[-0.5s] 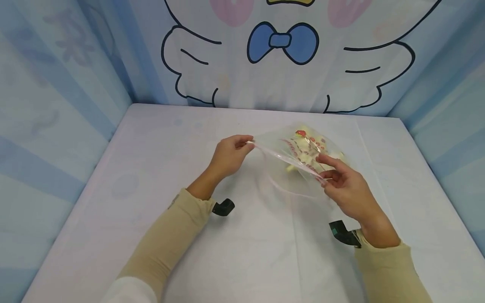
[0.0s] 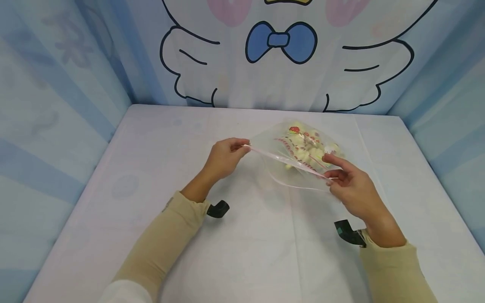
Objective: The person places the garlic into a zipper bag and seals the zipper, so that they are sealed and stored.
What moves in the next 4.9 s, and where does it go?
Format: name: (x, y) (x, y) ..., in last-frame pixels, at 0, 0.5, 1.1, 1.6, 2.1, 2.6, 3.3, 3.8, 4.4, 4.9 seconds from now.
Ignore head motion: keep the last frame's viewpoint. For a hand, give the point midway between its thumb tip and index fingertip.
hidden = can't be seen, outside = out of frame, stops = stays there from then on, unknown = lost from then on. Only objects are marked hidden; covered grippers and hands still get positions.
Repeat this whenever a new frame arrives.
clear zipper bag with garlic: (299, 157) (301, 158) (310, 157) (307, 159) (307, 159) (306, 157) stops
left hand: (251, 145) (253, 156) (258, 157) (259, 157) (259, 158) (258, 157) (255, 156) (254, 154) (253, 153) (250, 153)
right hand: (328, 168) (330, 168) (276, 161) (261, 159) (267, 163) (280, 167) (299, 172) (308, 176) (323, 185) (338, 193)

